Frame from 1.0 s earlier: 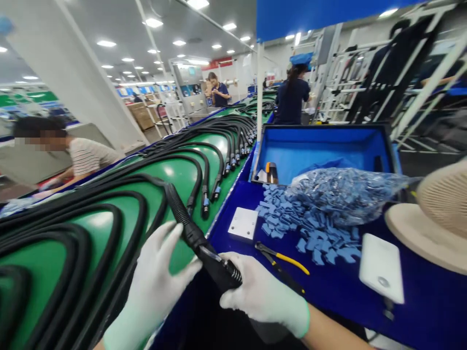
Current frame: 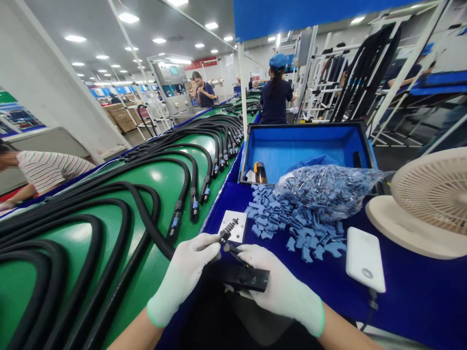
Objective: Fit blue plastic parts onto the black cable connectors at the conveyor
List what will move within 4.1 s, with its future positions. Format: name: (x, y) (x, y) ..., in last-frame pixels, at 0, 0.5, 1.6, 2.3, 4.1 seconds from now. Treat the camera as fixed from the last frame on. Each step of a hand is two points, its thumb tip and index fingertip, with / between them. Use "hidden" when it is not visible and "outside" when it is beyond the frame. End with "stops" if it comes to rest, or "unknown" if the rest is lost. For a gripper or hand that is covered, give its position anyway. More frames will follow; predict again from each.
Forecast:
black hose with connector: (166, 251) (168, 250) (177, 240) (189, 263) (213, 184)
yellow-handled pliers: (239, 258) (240, 259) (254, 250) (270, 258) (270, 258)
left hand: (219, 246)/(227, 243) (221, 247)/(226, 249) (231, 227)/(233, 215) (247, 263)/(263, 261) (227, 195)/(225, 193)
right hand: (242, 283)/(235, 280) (237, 278)/(235, 278) (264, 267)/(254, 256) (253, 282)/(248, 238) (247, 225)/(241, 219)

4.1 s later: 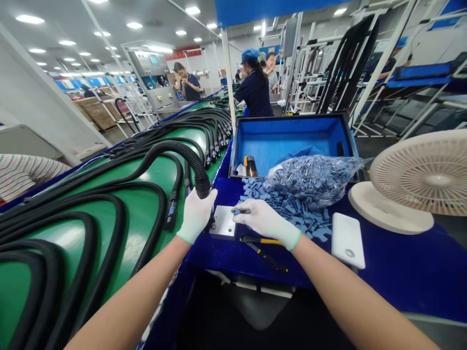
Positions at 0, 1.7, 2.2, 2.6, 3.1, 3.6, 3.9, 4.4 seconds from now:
black hose with connector: (201, 180) (167, 208) stops
black hose with connector: hidden (97, 270) (151, 277) (159, 273) (156, 259) (158, 260) (166, 257) (164, 252)
yellow-handled pliers: (261, 247) (261, 247) (261, 247) (255, 246) (230, 251) (233, 254) (241, 254) hidden
small blue plastic part: (237, 211) (165, 228) stops
left hand: (216, 191)/(214, 188) (100, 239)/(114, 232) (197, 287)/(210, 283) (212, 253)/(214, 245) (212, 242)/(215, 235) (219, 233)/(222, 221) (229, 233)/(230, 217) (223, 225)/(224, 211)
right hand: (238, 219)/(232, 213) outside/(144, 292) (237, 312)/(237, 299) (267, 259)/(266, 258) (238, 272)/(226, 269) (239, 271)/(235, 266) (242, 271)/(242, 264) unknown

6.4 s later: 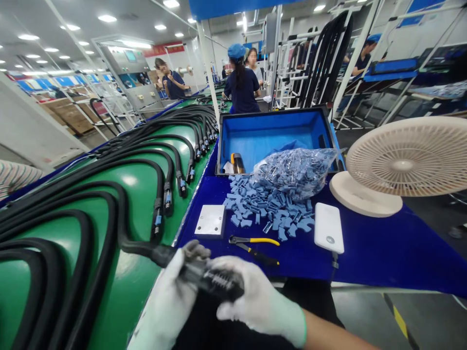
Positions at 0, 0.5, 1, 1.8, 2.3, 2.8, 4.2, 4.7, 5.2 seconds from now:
black hose with connector: (162, 256) (151, 182) (173, 185) (113, 220) (149, 219) stops
black hose with connector: hidden hidden hidden hidden (53, 349) (110, 251) (126, 278) (131, 275) (137, 268)
yellow-handled pliers: (252, 246) (252, 246) (252, 246) (252, 246) (252, 246) (252, 246) (214, 253) (217, 254) (223, 249)
small blue plastic part: hidden hidden (202, 217) (122, 244) (148, 240) stops
left hand: (195, 254)/(201, 250) (188, 189)/(188, 185) (198, 193)/(197, 190) (141, 216)/(141, 219) (73, 331)/(71, 324) (91, 236)/(78, 216) (193, 246)/(199, 235) (206, 235)/(206, 221) (206, 229)/(209, 224)
right hand: (230, 287)/(223, 259) (246, 228)/(246, 225) (211, 222)/(208, 224) (196, 221)/(198, 223) (187, 234)/(185, 232) (154, 325)/(148, 296) (221, 272)/(193, 264) (217, 270)/(211, 261) (222, 264)/(225, 253)

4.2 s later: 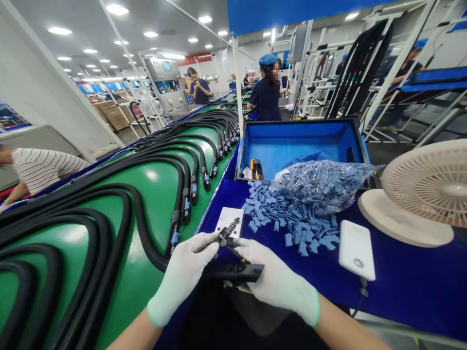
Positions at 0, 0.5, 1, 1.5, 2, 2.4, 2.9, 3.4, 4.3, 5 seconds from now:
black hose with connector: (162, 263) (166, 262) (172, 255) (168, 251) (186, 253) (186, 264) (204, 250) (183, 194) (207, 185) (207, 185)
yellow-handled pliers: (239, 254) (241, 256) (244, 251) (290, 254) stops
small blue plastic part: hidden hidden hidden hidden hidden hidden hidden hidden (246, 220) (216, 209)
left hand: (218, 244)/(223, 234) (231, 235)/(230, 222) (231, 230)/(232, 225) (225, 220)/(230, 215) (239, 252)/(252, 241) (241, 254)/(252, 235) (237, 267)/(239, 267) (203, 197)/(203, 194) (222, 194)/(220, 192) (221, 193)/(221, 192)
right hand: (244, 274)/(219, 261) (240, 272)/(234, 261) (241, 267)/(246, 257) (254, 279)/(250, 242) (254, 268)/(247, 226) (256, 270)/(246, 223) (254, 267)/(247, 232) (257, 225)/(257, 226) (248, 223)/(242, 221) (213, 217)/(225, 222)

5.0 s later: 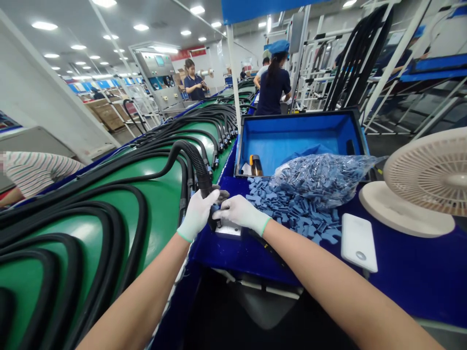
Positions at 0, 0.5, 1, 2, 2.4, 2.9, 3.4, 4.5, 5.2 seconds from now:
black hose with connector: (205, 183) (179, 208) stops
black hose with connector: hidden hidden (76, 315) (159, 270) (162, 255) (163, 258) (173, 256) (183, 264) (180, 271)
yellow-handled pliers: (293, 250) (293, 250) (293, 250) (261, 241) (237, 242) (237, 246) (246, 249) (274, 252) (274, 252)
small blue plastic part: (216, 207) (182, 227) stops
left hand: (220, 190)/(220, 189) (148, 250)/(142, 245) (89, 273)/(95, 265) (212, 248)/(214, 236) (215, 238)/(220, 228) (223, 238)/(225, 227) (237, 230)/(239, 222) (244, 251)/(253, 248) (238, 259)/(238, 240)
right hand: (213, 215)/(226, 219) (220, 215)/(222, 217) (174, 295)/(173, 283) (276, 257)/(274, 255) (252, 262)/(223, 244) (244, 266)/(234, 256) (247, 270)/(240, 262) (254, 260)/(252, 242) (254, 266)/(256, 246)

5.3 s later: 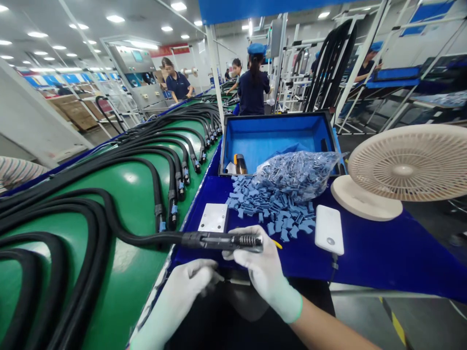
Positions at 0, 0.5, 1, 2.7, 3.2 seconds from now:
black hose with connector: (186, 239) (153, 192) (187, 184) (141, 235) (141, 235)
black hose with connector: hidden hidden hidden (54, 295) (131, 285)
small blue plastic part: hidden hidden (223, 217) (139, 258) (139, 258)
left hand: (211, 264)/(216, 263) (181, 198)/(178, 191) (201, 189)/(197, 187) (54, 255)/(74, 254) (181, 285)/(196, 277)
right hand: (234, 260)/(236, 239) (251, 210)/(249, 210) (224, 222)/(218, 220) (135, 345)/(134, 288) (217, 307)/(213, 292)

